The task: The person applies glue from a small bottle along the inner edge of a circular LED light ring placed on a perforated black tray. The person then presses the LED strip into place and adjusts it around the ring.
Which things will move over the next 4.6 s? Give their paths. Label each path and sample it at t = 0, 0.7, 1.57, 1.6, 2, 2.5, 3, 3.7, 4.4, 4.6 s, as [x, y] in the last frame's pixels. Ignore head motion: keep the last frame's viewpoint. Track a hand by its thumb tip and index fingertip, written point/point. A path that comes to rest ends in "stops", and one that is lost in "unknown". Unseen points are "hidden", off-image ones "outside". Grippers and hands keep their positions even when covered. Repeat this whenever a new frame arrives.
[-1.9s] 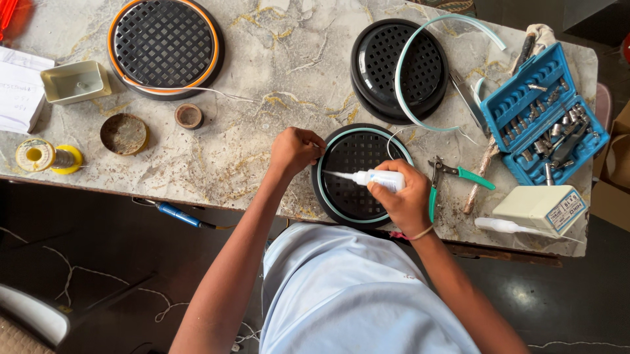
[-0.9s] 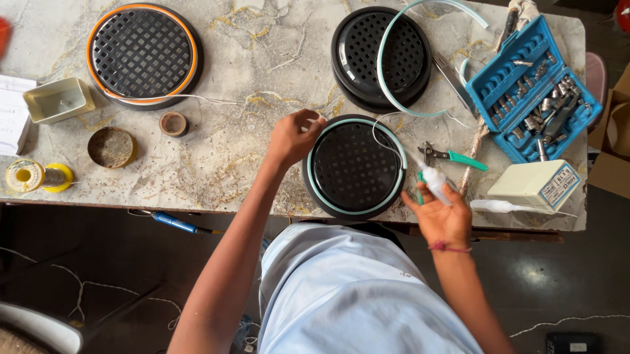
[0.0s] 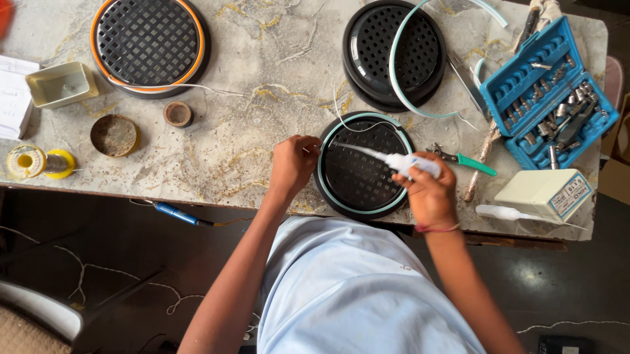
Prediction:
small white glue bottle with long nozzle: [411, 165] [396, 172] [393, 160] [393, 160] [390, 175] [390, 159] [389, 174] [388, 170] [391, 147] [401, 148]
right hand: [415, 170]/[416, 156] [388, 174]/[391, 165] [382, 163]/[387, 154] [382, 163]/[387, 154] [381, 177]/[384, 167] [379, 162]/[384, 153] [381, 177]/[383, 167] [378, 173]/[380, 163] [380, 147]/[385, 142] [389, 148]/[395, 140]

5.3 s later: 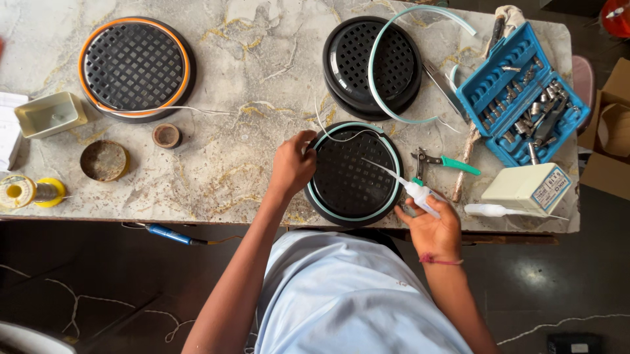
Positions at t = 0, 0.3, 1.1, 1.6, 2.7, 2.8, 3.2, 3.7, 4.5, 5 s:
small white glue bottle with long nozzle: [420, 196] [427, 164] [436, 162] [400, 180] [411, 175] [410, 174] [408, 177] [390, 183] [380, 183] [378, 183]
left hand: [307, 152]/[311, 136] [295, 181]/[296, 170] [306, 91]/[309, 93] [281, 120]/[268, 127] [338, 105]/[331, 103] [337, 103]/[336, 102] [310, 115]/[315, 113] [300, 167]/[295, 157] [296, 161]/[293, 158] [293, 169]/[294, 156]
right hand: [434, 201]/[428, 191] [434, 166]/[433, 156] [445, 165]/[440, 153] [403, 182]/[400, 170] [415, 176]/[411, 165] [415, 175]/[411, 165] [411, 177]/[408, 167] [388, 184]/[386, 174] [375, 184]/[374, 177] [372, 185]/[372, 176]

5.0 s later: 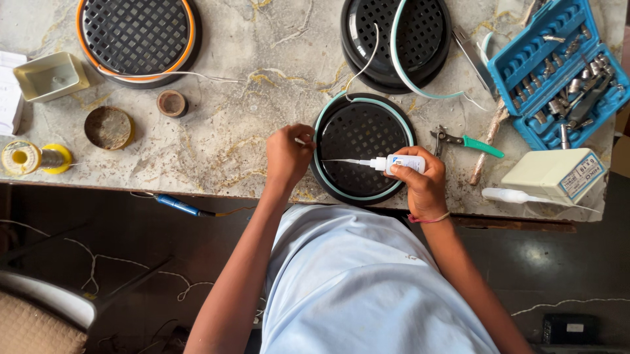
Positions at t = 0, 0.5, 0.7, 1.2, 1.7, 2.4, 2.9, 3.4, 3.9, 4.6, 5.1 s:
small white glue bottle with long nozzle: [402, 165] [399, 164] [396, 162] [393, 149] [392, 141] [392, 149] [433, 159] [438, 151] stops
round black perforated tray with light blue LED ring: [364, 148] [365, 148] [365, 148] [362, 151] [361, 152] [361, 152] [370, 156] [378, 163] stops
left hand: [310, 144]/[312, 131] [310, 148]/[313, 131] [311, 149]/[313, 131] [307, 151]/[314, 125] [306, 151]/[316, 125] [305, 150]/[315, 125] [313, 144]/[317, 132] [327, 165]/[324, 156] [329, 163]/[327, 155] [326, 164]/[337, 129] [327, 161]/[337, 126]
right hand: [395, 167]/[395, 157] [393, 166]/[393, 155] [389, 166]/[391, 154] [383, 152]/[386, 142] [381, 143]/[387, 135] [381, 153]/[385, 143] [435, 158]/[435, 149] [440, 151]/[437, 142] stops

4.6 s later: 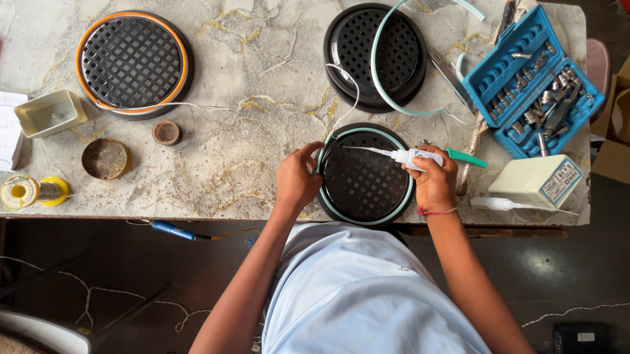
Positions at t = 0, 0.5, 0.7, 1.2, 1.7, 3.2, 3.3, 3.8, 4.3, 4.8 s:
small white glue bottle with long nozzle: [418, 159] [420, 158] [419, 158] [419, 158] [419, 158] [417, 158] [418, 157] [393, 165] [388, 169] [388, 168]
right hand: [419, 159]/[417, 151] [420, 158]/[418, 149] [419, 158]/[417, 149] [419, 157]/[417, 149] [419, 157]/[416, 149] [417, 157]/[415, 150] [416, 157]/[414, 149] [383, 169]/[386, 160] [378, 174]/[380, 165] [378, 173]/[379, 164]

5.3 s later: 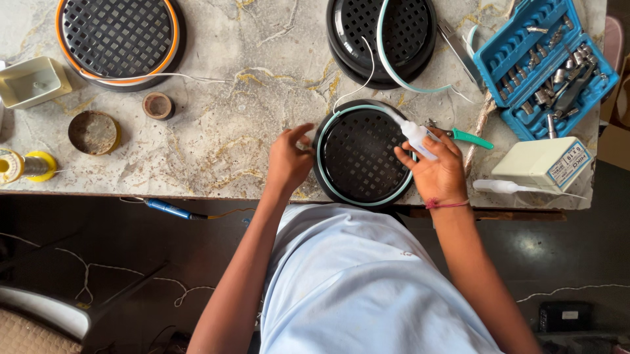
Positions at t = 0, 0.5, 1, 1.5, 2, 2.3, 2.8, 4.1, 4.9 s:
small white glue bottle with long nozzle: [420, 140] [297, 122] [271, 119] [275, 113] stops
left hand: [309, 151]/[312, 125] [306, 130]/[295, 113] [283, 128]/[268, 109] [332, 119]/[325, 120] [327, 117]/[325, 120] [327, 117]/[326, 118] [326, 122]/[334, 115] stops
right hand: [428, 141]/[425, 129] [341, 137]/[343, 126] [362, 87]/[356, 93] [371, 93]/[368, 97] [376, 108]/[371, 110] [369, 140]/[363, 134] [368, 146]/[356, 143] [350, 114]/[343, 104] [346, 113]/[334, 104]

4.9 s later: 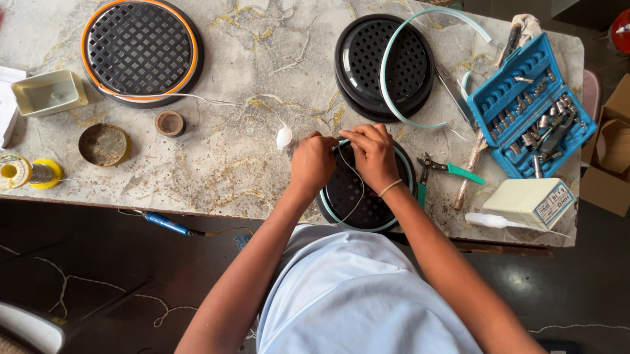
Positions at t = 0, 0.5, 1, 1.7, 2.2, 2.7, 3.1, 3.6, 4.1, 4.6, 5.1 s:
small white glue bottle with long nozzle: [285, 138] [285, 138] [285, 138] [308, 131] [402, 157] [417, 156] [411, 149] [411, 149] [400, 147] stops
left hand: [328, 150]/[337, 142] [324, 151]/[332, 144] [311, 178]/[312, 176] [320, 146]/[311, 133] [340, 155]/[336, 140] [325, 156]/[334, 149] stops
right hand: [352, 143]/[341, 134] [362, 151]/[355, 136] [394, 164]/[395, 147] [395, 169]/[397, 150] [428, 163]/[409, 147] [437, 151]/[419, 147] [415, 148]/[420, 133] [405, 150]/[421, 129] [391, 149]/[408, 126] [387, 153]/[405, 127] [385, 153]/[405, 128]

